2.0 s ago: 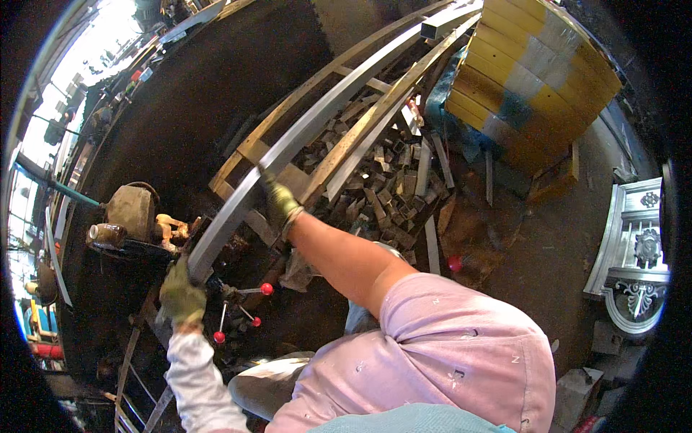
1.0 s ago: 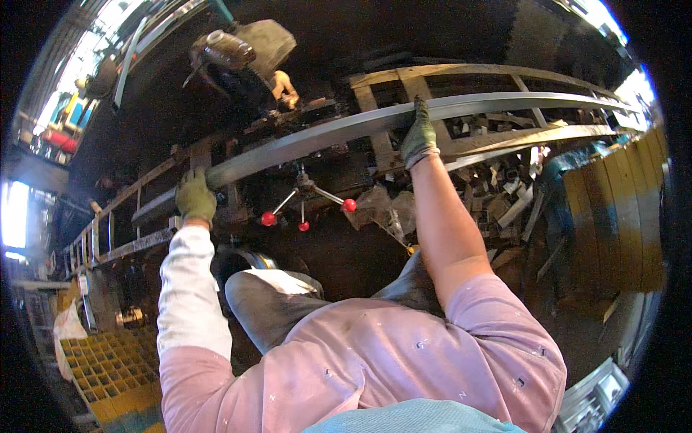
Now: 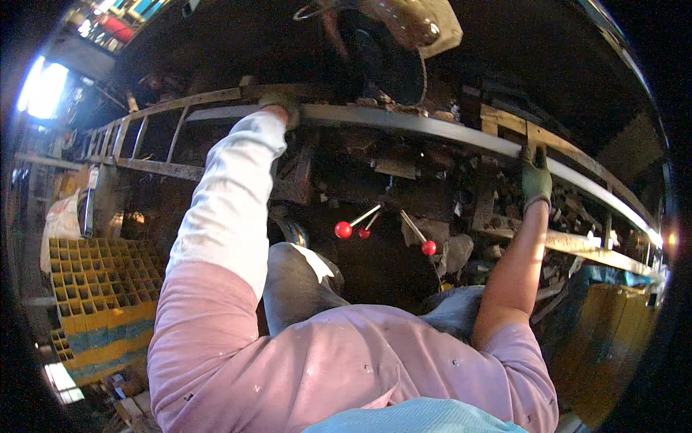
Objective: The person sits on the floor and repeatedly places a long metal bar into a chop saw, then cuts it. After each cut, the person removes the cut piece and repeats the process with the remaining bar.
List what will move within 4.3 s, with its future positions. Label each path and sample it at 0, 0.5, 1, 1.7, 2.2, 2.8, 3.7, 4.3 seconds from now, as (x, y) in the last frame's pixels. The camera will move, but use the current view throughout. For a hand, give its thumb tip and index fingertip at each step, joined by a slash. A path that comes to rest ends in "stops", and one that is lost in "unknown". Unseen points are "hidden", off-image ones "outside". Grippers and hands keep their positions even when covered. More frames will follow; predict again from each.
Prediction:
long square metal bar: (416, 123) (421, 128) (407, 126) (383, 124) (402, 124) (426, 133) (350, 141) (350, 141)
three-spoke vise handle with red knobs: (389, 206) (389, 206) (389, 206) (389, 206) (389, 206) (377, 197) (417, 190) (401, 198)
left hand: (292, 95)/(296, 82) (298, 109)/(297, 102) (312, 118)/(314, 104) (242, 112)/(238, 104) (309, 170)/(309, 145) (392, 258)/(391, 250) (392, 209)/(376, 200) (390, 218)/(379, 212)
right hand: (528, 159)/(539, 146) (511, 162)/(508, 141) (525, 170)/(521, 151) (513, 156)/(523, 148) (500, 146)/(515, 145) (496, 146)/(513, 146) (442, 224)/(444, 215) unknown

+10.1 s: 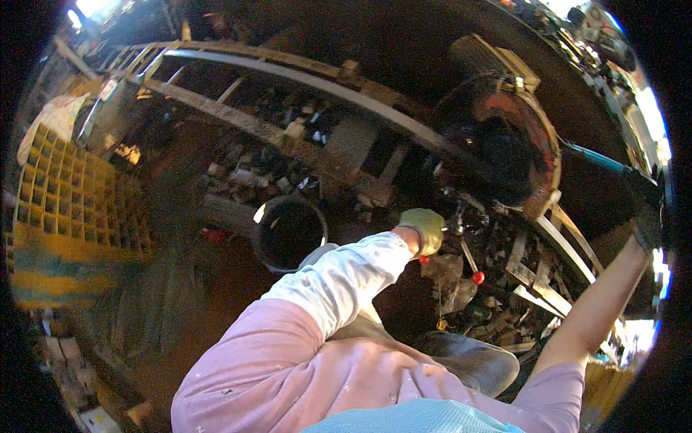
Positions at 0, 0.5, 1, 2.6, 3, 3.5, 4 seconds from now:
chop saw head with teal lever: hidden (508, 134) (510, 136) (505, 114) (504, 96) (512, 95) (512, 95)
three-spoke vise handle with red knobs: (455, 226) (452, 225) (452, 225) (452, 225) (451, 226) (450, 226) (445, 215)
left hand: (440, 239)/(431, 236) (430, 235)/(427, 232) (428, 235)/(426, 230) (431, 234)/(428, 230) (432, 239)/(426, 234) (430, 236)/(421, 228) (414, 219)/(404, 195)

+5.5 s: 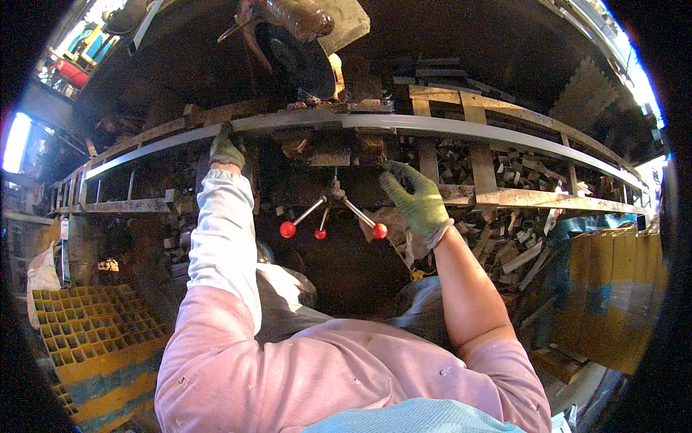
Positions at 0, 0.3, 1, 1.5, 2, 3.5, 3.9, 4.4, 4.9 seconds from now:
long square metal bar: (476, 131) (476, 131) (476, 131) (476, 131) (476, 131) (476, 131) (536, 157) (531, 146) (563, 167)
shorter square metal bar piece: (216, 130) (218, 135) (196, 194) (211, 149) (306, 55) (119, 27) hidden hidden hidden
left hand: (230, 118)/(235, 120) (204, 146)/(213, 140) (189, 186)/(196, 177) (180, 159)/(192, 145) (235, 42)/(251, 21) (151, 113)/(164, 107) (254, 237)/(252, 218) (261, 247)/(256, 229) (350, 216)/(350, 178)
right hand: (385, 181)/(386, 167) (373, 176)/(377, 153) (404, 230)/(402, 206) (481, 283)/(498, 265) (534, 346)/(569, 337) (353, 279)/(356, 248) (466, 142)/(456, 139) (462, 119)/(446, 114) (469, 117)/(451, 125)

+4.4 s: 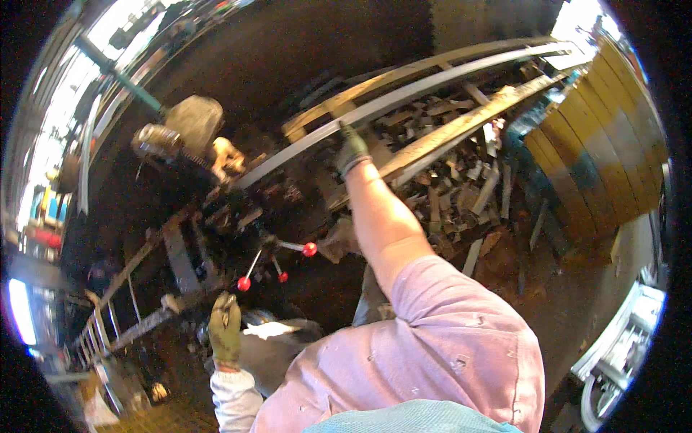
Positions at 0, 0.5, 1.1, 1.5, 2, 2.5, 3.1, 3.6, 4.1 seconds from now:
long square metal bar: (389, 102) (411, 96) (385, 139) (292, 189) (278, 162) (268, 165) (241, 194) (238, 196) (233, 201)
left hand: (236, 308)/(229, 298) (270, 253)/(253, 228) (200, 275)/(193, 252) (174, 292)/(161, 268) (184, 239)/(177, 225) (188, 223)/(186, 219) (173, 246)/(167, 242) (208, 223)/(205, 219) (179, 244)/(177, 243)
right hand: (339, 123)/(327, 127) (327, 122)/(327, 136) (441, 116)/(414, 100) (390, 116)/(372, 118) (325, 147)/(309, 144) (328, 142)/(311, 141) (340, 132)/(336, 129) (331, 133)/(331, 131) (335, 144)/(336, 137)

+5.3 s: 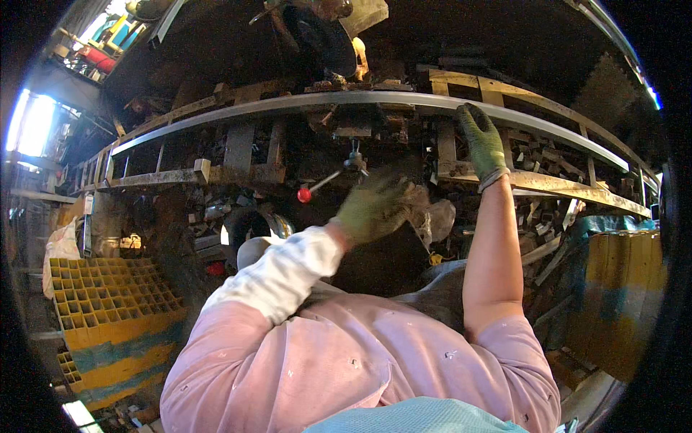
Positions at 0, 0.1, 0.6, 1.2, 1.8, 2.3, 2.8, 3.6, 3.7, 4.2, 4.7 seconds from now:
chop saw head with teal lever: (321, 24) (321, 24) (321, 24) (321, 24) (321, 24) (333, 16) (369, 20) (348, 37) (348, 37) (349, 37) (343, 39)
three-spoke vise handle with red knobs: (354, 165) (359, 163) (356, 167) (361, 161) (371, 159) (361, 163) (368, 170) (361, 164) stops
left hand: (382, 202)/(379, 175) (389, 215)/(385, 207) (343, 187)/(340, 177) (338, 172)/(330, 170) (337, 163)/(345, 163) (343, 175)/(348, 175) (353, 194)/(355, 198) (343, 185)/(343, 184) (343, 183)/(344, 182) (336, 180)/(338, 184) (333, 178)/(336, 172)
right hand: (462, 109)/(461, 105) (456, 113)/(458, 104) (394, 169)/(400, 151) (393, 189)/(398, 190) (407, 196)/(424, 184) outside outside unknown

